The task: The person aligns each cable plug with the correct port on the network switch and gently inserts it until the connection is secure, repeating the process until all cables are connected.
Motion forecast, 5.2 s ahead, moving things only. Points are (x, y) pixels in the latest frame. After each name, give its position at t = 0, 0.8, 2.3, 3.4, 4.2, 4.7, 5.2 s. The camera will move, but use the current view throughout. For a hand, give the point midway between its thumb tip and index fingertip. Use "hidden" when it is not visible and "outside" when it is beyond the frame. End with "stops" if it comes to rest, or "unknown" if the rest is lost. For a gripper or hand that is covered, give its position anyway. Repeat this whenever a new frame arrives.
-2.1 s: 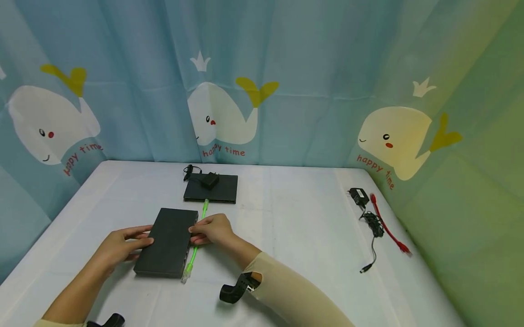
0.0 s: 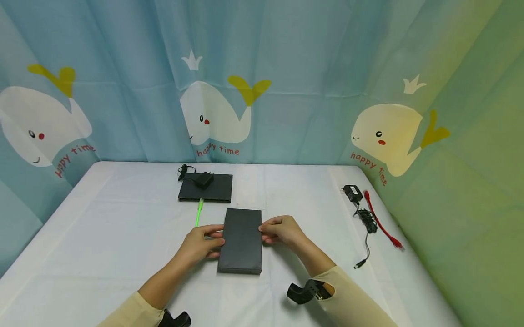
black network switch: (241, 241) (251, 238) (260, 207) (261, 203) stops
black network switch with green cable and adapter: (206, 187) (206, 187) (206, 187) (206, 187) (205, 188) (205, 188) (195, 189)
left hand: (234, 235) (245, 235) (256, 202) (243, 188) (194, 185) (193, 185) (182, 186)
right hand: (269, 229) (278, 231) (285, 202) (285, 197) stops

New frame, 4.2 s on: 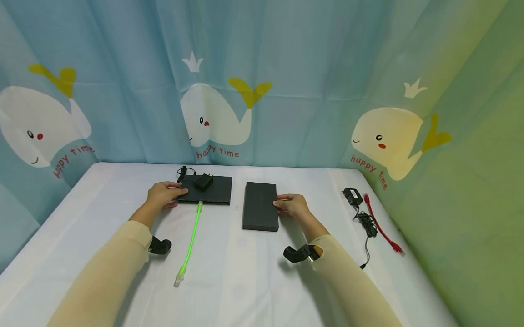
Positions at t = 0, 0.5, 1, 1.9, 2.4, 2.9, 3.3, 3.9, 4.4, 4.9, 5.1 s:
black network switch with green cable and adapter: (205, 190) (204, 190) (194, 191) (180, 190) stops
left hand: (193, 187) (193, 187) (182, 187) (167, 190) (167, 189) (166, 190) (163, 189) (240, 195) (251, 201) stops
right hand: (285, 201) (285, 201) (285, 200) (285, 200) (284, 199) (279, 194) (279, 194) (279, 193) (279, 191) (279, 182) (279, 183)

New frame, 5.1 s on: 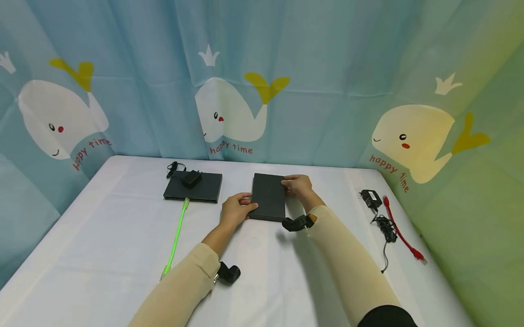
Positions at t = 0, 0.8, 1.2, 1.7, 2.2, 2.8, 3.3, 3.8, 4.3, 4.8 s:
left hand: (265, 199) (268, 192) (268, 192) (263, 193) (261, 204) (259, 196) (258, 186) (258, 190) (257, 186) (257, 183)
right hand: (293, 181) (307, 193) (302, 181) (295, 182) (296, 181) (300, 184) (304, 195) (303, 197) (302, 190) (301, 187)

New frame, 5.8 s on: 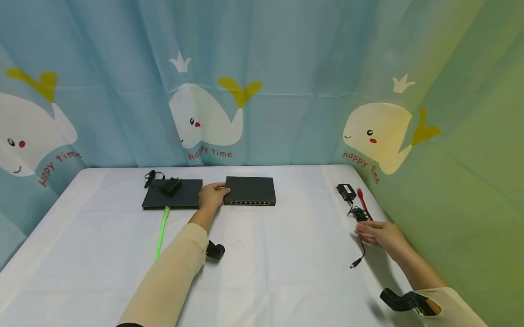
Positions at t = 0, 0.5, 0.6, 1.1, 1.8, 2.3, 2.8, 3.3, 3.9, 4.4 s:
black power adapter with cord: (356, 213) (356, 213) (357, 214) (357, 215) (354, 213) (347, 209) (337, 203) stops
right hand: (366, 227) (369, 246) (369, 246) (360, 242) (345, 231) (333, 223) (319, 214) (316, 211) (316, 211) (302, 207)

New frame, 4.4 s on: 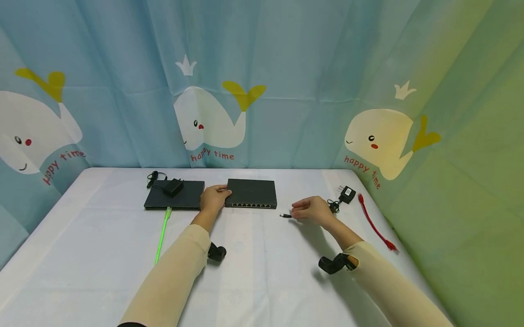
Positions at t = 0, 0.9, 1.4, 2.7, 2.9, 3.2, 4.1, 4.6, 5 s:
black power adapter with cord: (334, 205) (333, 206) (332, 208) (321, 215) stops
right hand: (303, 210) (297, 214) (295, 211) (285, 216) (283, 215) (283, 214) stops

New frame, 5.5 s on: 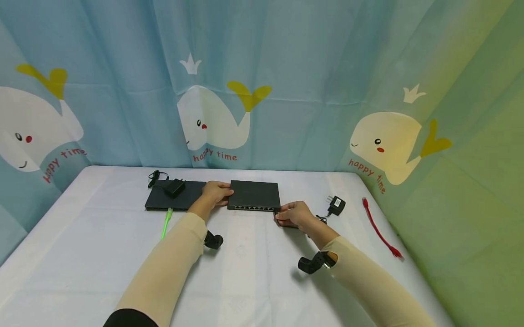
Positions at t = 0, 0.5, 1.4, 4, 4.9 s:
red ethernet cable: (377, 231) (377, 231) (377, 231) (376, 234) (370, 244)
right hand: (287, 213) (287, 213) (347, 185) (374, 216) (363, 224)

